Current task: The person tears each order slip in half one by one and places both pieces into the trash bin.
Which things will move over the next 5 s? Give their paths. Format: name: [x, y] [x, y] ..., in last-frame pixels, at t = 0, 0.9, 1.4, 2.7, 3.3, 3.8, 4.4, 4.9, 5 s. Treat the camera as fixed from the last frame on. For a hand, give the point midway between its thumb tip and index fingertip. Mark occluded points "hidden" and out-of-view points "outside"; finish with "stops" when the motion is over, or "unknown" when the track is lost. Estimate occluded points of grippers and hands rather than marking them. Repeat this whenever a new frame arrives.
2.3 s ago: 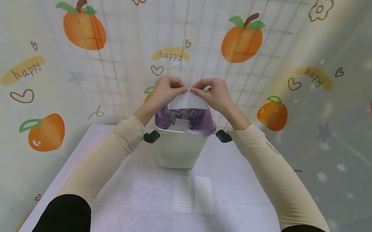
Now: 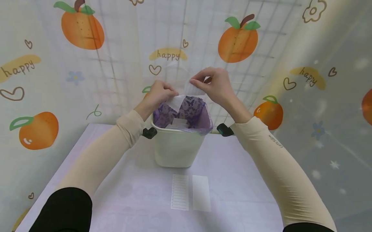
left hand: [189, 96] [187, 94] [173, 94] [157, 109] [158, 119] [159, 127] [162, 139] [163, 148] [163, 149]
right hand: [203, 83] [214, 82] [225, 91] [235, 121] [228, 131] [221, 143] [216, 154] [212, 158] [212, 158]

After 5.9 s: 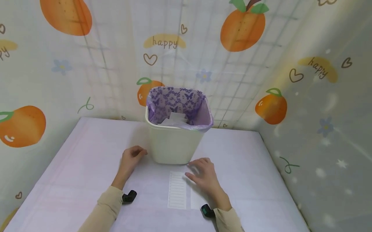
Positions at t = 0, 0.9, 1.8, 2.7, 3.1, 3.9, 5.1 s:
white paper order slip: [177, 190] [178, 193] [174, 185] [173, 178] [172, 183] [170, 189] [172, 178]
left hand: [160, 150] [164, 157] [168, 163] [179, 171] [180, 173] [181, 177] [185, 167]
right hand: [199, 167] [189, 181] [190, 174] [189, 170] [188, 171] [185, 178] [187, 169]

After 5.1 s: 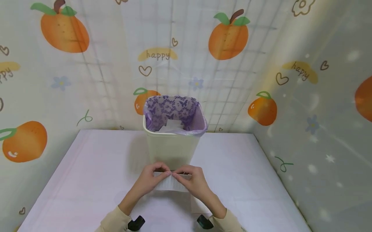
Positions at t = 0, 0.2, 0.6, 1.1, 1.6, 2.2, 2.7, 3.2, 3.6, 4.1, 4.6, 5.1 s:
white paper order slip: [171, 182] [173, 178] [175, 174] [177, 166] [180, 156] [178, 139] [178, 120] [179, 108] [178, 102] [176, 95] stops
left hand: [183, 170] [184, 166] [186, 161] [188, 154] [191, 143] [190, 126] [190, 108] [191, 96] [190, 90] [190, 83] [190, 82] [189, 87]
right hand: [185, 172] [187, 168] [189, 164] [191, 157] [194, 146] [195, 130] [194, 111] [195, 99] [194, 92] [192, 84] stops

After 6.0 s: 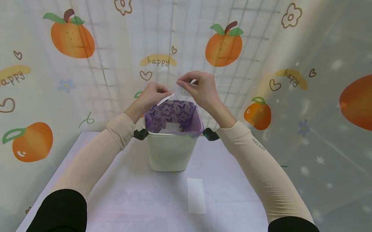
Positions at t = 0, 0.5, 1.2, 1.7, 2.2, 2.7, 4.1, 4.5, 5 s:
white paper order slip: [176, 95] [163, 107] hidden hidden hidden hidden hidden hidden hidden
left hand: [183, 96] [180, 97] [178, 95] [171, 94] [164, 95] [156, 101] [150, 126] [152, 136] [155, 145]
right hand: [190, 83] [196, 75] [197, 90] [213, 92] [224, 100] [231, 109] [225, 141] [219, 150] [210, 162]

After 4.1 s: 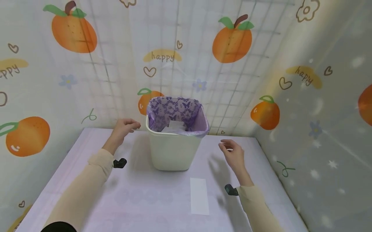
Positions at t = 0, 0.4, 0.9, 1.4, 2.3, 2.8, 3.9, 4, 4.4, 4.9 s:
white paper order slip: [199, 196] [199, 196] [199, 196] [199, 196] [199, 201] [199, 200] [191, 200] [181, 198] [175, 192] [169, 187]
left hand: [153, 124] [155, 134] [158, 144] [156, 153] [159, 161] [162, 163] [167, 169] [169, 171] [182, 178] [180, 177]
right hand: [231, 141] [225, 151] [215, 162] [212, 171] [205, 183] [205, 183] [198, 180] [196, 178] [194, 174] [190, 177]

